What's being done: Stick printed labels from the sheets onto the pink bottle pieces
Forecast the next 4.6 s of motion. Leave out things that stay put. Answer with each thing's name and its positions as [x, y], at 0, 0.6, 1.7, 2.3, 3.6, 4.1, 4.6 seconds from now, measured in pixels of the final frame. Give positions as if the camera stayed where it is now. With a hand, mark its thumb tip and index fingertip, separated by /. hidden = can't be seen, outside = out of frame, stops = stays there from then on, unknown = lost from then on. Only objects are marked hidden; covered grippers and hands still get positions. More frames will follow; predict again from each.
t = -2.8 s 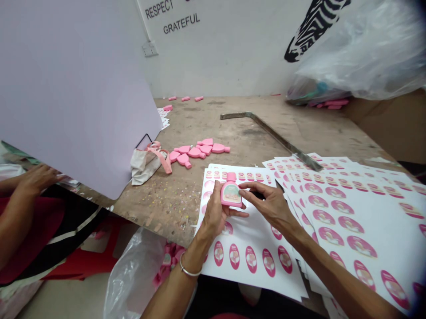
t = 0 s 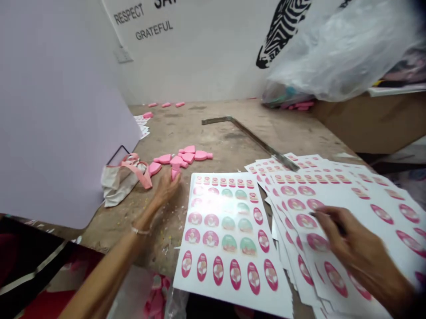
pink bottle piece: [175, 173] [238, 266] [232, 265] [231, 265] [215, 269] outside hidden
small black tweezers: [333, 223] [266, 245] [278, 251] [268, 260] [250, 238] [230, 202] [183, 165]
green oval label: [248, 247] [248, 247] [249, 249] [235, 255] [226, 256] [175, 310] hidden
left hand: [182, 175]/[181, 175] [245, 249]/[244, 248] [220, 236]/[235, 237] [216, 234]/[238, 236] [205, 235]/[232, 235] [179, 294]/[188, 274] unknown
right hand: [300, 212]/[302, 213] [262, 244]/[263, 243] [260, 244]/[259, 239] [248, 251]/[245, 246] [238, 242]/[239, 220] [214, 208]/[219, 197] [180, 166]/[184, 164]

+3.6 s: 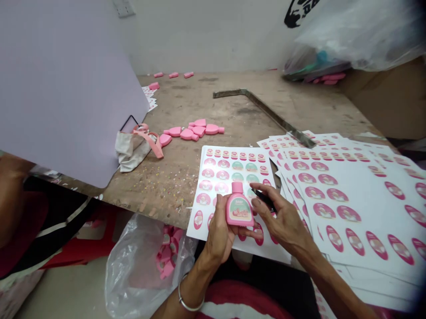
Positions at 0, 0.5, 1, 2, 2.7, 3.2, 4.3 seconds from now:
pink bottle piece: [239, 207] [192, 244] hidden hidden hidden hidden hidden
pink bottle piece: [188, 135] [188, 135] [188, 135] [224, 214] [227, 213] [226, 213] [224, 208]
small black tweezers: [264, 198] [243, 169] [195, 136] [251, 205] [255, 201] [251, 204] [253, 205]
green oval label: [240, 210] [192, 248] hidden hidden hidden hidden hidden
left hand: [221, 192]/[246, 195] [196, 236]/[201, 225] unknown
right hand: [252, 200]/[252, 184] [228, 174]/[232, 165] [192, 137]/[195, 136] [251, 202]/[252, 206] [250, 200]/[252, 201] [246, 203]/[251, 204] [246, 204]/[250, 202]

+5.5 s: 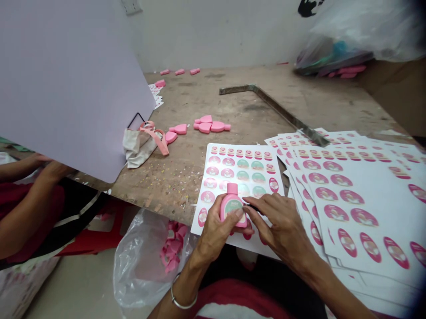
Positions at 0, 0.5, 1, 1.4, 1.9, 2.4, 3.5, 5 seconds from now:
pink bottle piece: [232, 207] [197, 235] hidden hidden hidden hidden hidden hidden
pink bottle piece: [220, 127] [220, 127] [217, 124] [225, 201] [231, 193] [232, 192] [231, 192] [222, 201]
small black tweezers: [254, 207] [238, 172] [229, 123] [257, 176] [256, 187] [261, 187] [266, 193] [248, 181]
green oval label: [234, 209] [195, 239] hidden hidden hidden hidden hidden hidden
green oval label: [243, 190] [243, 190] [243, 190] [243, 190] [243, 190] [243, 190] [241, 193] [224, 204]
left hand: [241, 207]/[239, 199] [197, 238]/[200, 226] [170, 199]/[171, 199] [233, 196]/[234, 201] [240, 188]/[237, 187] [239, 187]/[237, 187] [218, 181]/[235, 184] [235, 213]/[230, 195]
right hand: [251, 206]/[247, 198] [222, 180]/[225, 167] [224, 129]/[224, 128] [248, 183]/[242, 175] [255, 185]/[257, 188] [255, 184]/[256, 187] [252, 189]/[252, 185] [233, 189]/[240, 171]

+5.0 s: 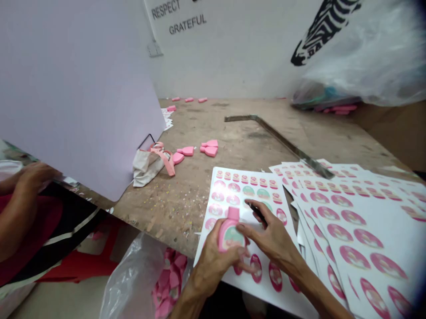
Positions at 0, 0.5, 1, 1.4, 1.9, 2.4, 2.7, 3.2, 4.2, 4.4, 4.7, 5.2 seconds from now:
pink bottle piece: [210, 151] [208, 149] [234, 211] [267, 222] [267, 221] [264, 220] [261, 221] [261, 222] [173, 273] hidden hidden hidden
pink bottle piece: [177, 158] [177, 158] [177, 158] [177, 158] [177, 158] [177, 158] [177, 158] [177, 158] [177, 158] [177, 158] [175, 157] [221, 192]
small black tweezers: [257, 212] [215, 149] [255, 222] [288, 222] [284, 222] [293, 226] [300, 229] [291, 230] [234, 174] [212, 167] [243, 198] [266, 214]
green oval label: hidden [269, 225] hidden hidden hidden [269, 224] [264, 223] [257, 226] hidden hidden hidden hidden
right hand: [242, 220]/[248, 199] [207, 153]/[214, 146] [245, 226]/[244, 213] [283, 219]/[284, 221] [279, 220]/[281, 221] [283, 221]/[288, 222] [283, 220]/[279, 217] [273, 224]/[269, 218] [226, 178]/[227, 173] [205, 169]/[205, 169] [232, 199]/[232, 202] [254, 213]/[249, 212]

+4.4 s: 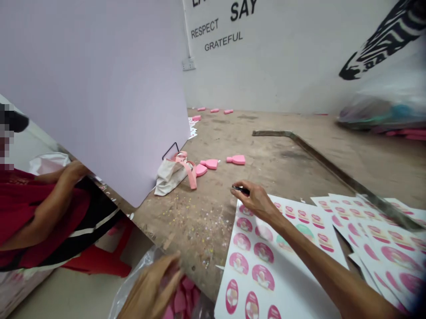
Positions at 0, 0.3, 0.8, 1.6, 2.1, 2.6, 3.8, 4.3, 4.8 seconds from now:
pink bottle piece: [200, 169] [198, 169] [249, 219] [281, 255] [288, 242] [282, 236] [293, 245] hidden hidden
small black tweezers: [242, 190] [284, 239] [324, 274] [339, 263] [340, 264] [367, 273] [373, 271] [276, 180] [247, 161]
green oval label: [311, 250] [311, 250] [311, 250] [311, 250] [318, 253] [326, 256] [316, 262] hidden hidden
right hand: [234, 190]/[234, 190] [269, 237]/[267, 239] [307, 268]/[294, 261] [341, 262]/[338, 262] [332, 257]/[333, 261] [344, 260]/[352, 266] [340, 262]/[349, 254] [268, 183]/[270, 172] [239, 171]/[246, 165]

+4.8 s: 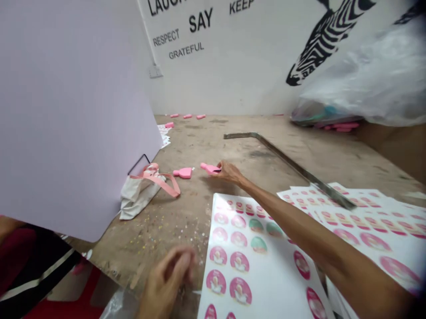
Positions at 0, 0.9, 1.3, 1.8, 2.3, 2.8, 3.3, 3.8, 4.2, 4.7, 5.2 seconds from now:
pink bottle piece: [212, 168] [255, 259] [254, 256] [259, 267] [261, 267] [263, 273] outside hidden hidden hidden hidden
pink bottle piece: [184, 173] [184, 173] [184, 173] [184, 173] [184, 173] [184, 173] [184, 173] [187, 177] [227, 247] [273, 233] [270, 232]
small black tweezers: [218, 168] [280, 251] [284, 254] [306, 277] [305, 280] [298, 261] [225, 196] [196, 178] [274, 268] [292, 231] [291, 234]
green oval label: [259, 245] [261, 248] [262, 249] [263, 265] [261, 268] [261, 270] hidden hidden hidden hidden hidden
right hand: [212, 179]/[219, 172] [277, 246]/[277, 249] [272, 249]/[280, 252] [281, 268]/[273, 258] [278, 269]/[271, 262] [277, 263]/[281, 243] [216, 202]/[219, 190] [189, 186]/[195, 179] [262, 262]/[258, 250] [292, 230]/[291, 231] [286, 232]/[291, 233]

